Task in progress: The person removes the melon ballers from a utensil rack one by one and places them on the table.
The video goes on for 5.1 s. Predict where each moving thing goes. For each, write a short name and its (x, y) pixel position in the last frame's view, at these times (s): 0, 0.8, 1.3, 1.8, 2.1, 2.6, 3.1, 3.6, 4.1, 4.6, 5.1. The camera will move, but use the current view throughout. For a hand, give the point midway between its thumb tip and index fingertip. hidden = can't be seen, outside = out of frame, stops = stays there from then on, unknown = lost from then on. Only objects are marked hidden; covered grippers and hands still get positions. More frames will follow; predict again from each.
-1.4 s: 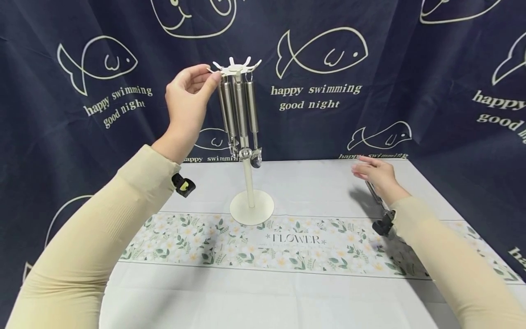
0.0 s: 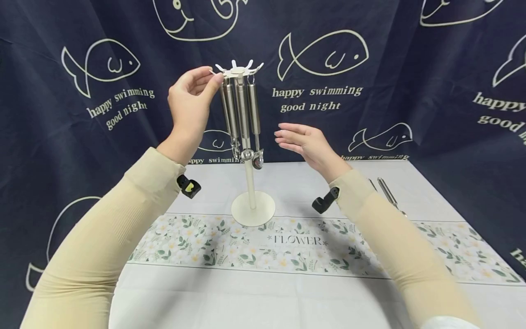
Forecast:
large steel melon baller: (255, 122) (255, 122) (254, 123) (256, 122) (256, 122) (257, 120) (261, 118) (264, 118) (269, 117) (279, 121) (293, 127)
right hand: (286, 129) (262, 129) (257, 134) (261, 135) (260, 134) (261, 132) (266, 131) (270, 131) (274, 130) (284, 132) (298, 134)

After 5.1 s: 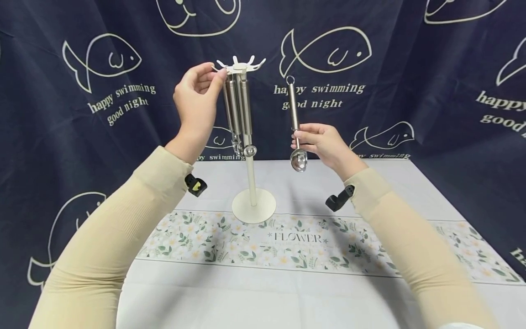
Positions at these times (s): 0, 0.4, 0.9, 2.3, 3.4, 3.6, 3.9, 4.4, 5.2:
large steel melon baller: (295, 124) (303, 129) (312, 138) (348, 161) (363, 183) (364, 187) (363, 190) stops
right hand: (300, 132) (308, 136) (318, 143) (354, 164) (367, 187) (368, 190) (368, 193) stops

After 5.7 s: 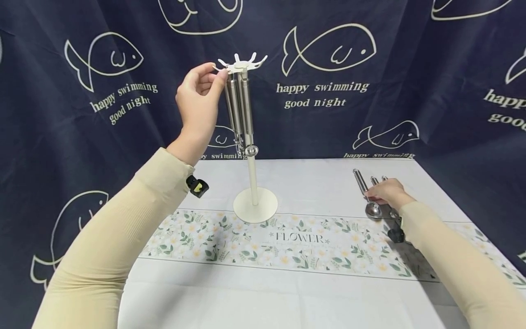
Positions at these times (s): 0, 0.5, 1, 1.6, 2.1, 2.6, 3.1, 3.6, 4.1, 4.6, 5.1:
right hand: (375, 194) (376, 192) (374, 184) (361, 175) (342, 168) (319, 154) (295, 134) (275, 123) (264, 123) (258, 127) (258, 131)

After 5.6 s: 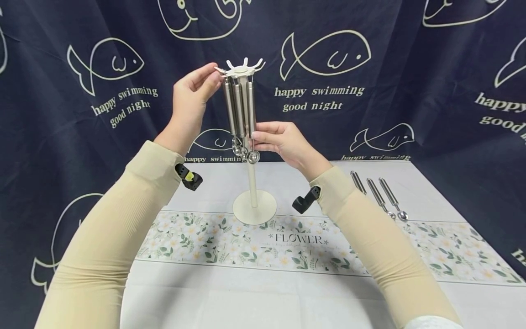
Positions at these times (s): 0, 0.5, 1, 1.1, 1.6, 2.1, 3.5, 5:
small steel melon baller: (251, 116) (255, 113) (261, 111) (264, 111) (281, 118) (291, 126) (318, 148) (344, 181)
right hand: (256, 132) (259, 127) (265, 126) (267, 126) (283, 130) (294, 138) (323, 154) (351, 186)

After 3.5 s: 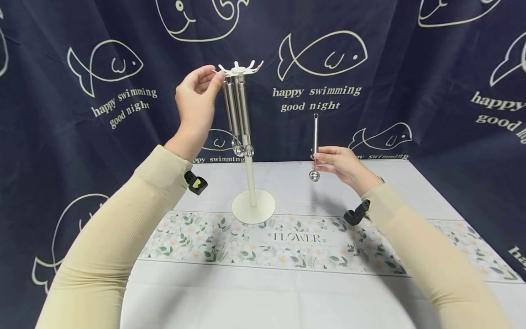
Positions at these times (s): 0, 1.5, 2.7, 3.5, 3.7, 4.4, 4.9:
small steel melon baller: (315, 147) (341, 180) (345, 195) stops
right hand: (320, 154) (349, 185) (353, 197) (354, 197) (355, 196) (355, 179) (347, 176)

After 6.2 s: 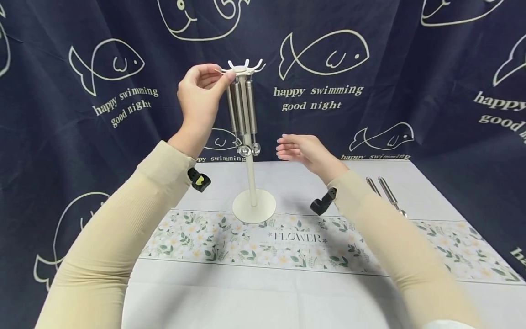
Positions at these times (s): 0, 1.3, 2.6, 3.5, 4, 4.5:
small steel melon baller: (251, 112) (253, 115) (259, 110) (274, 108) (284, 115) (295, 129)
right hand: (285, 140) (259, 127) (263, 122) (277, 121) (288, 124) (301, 136)

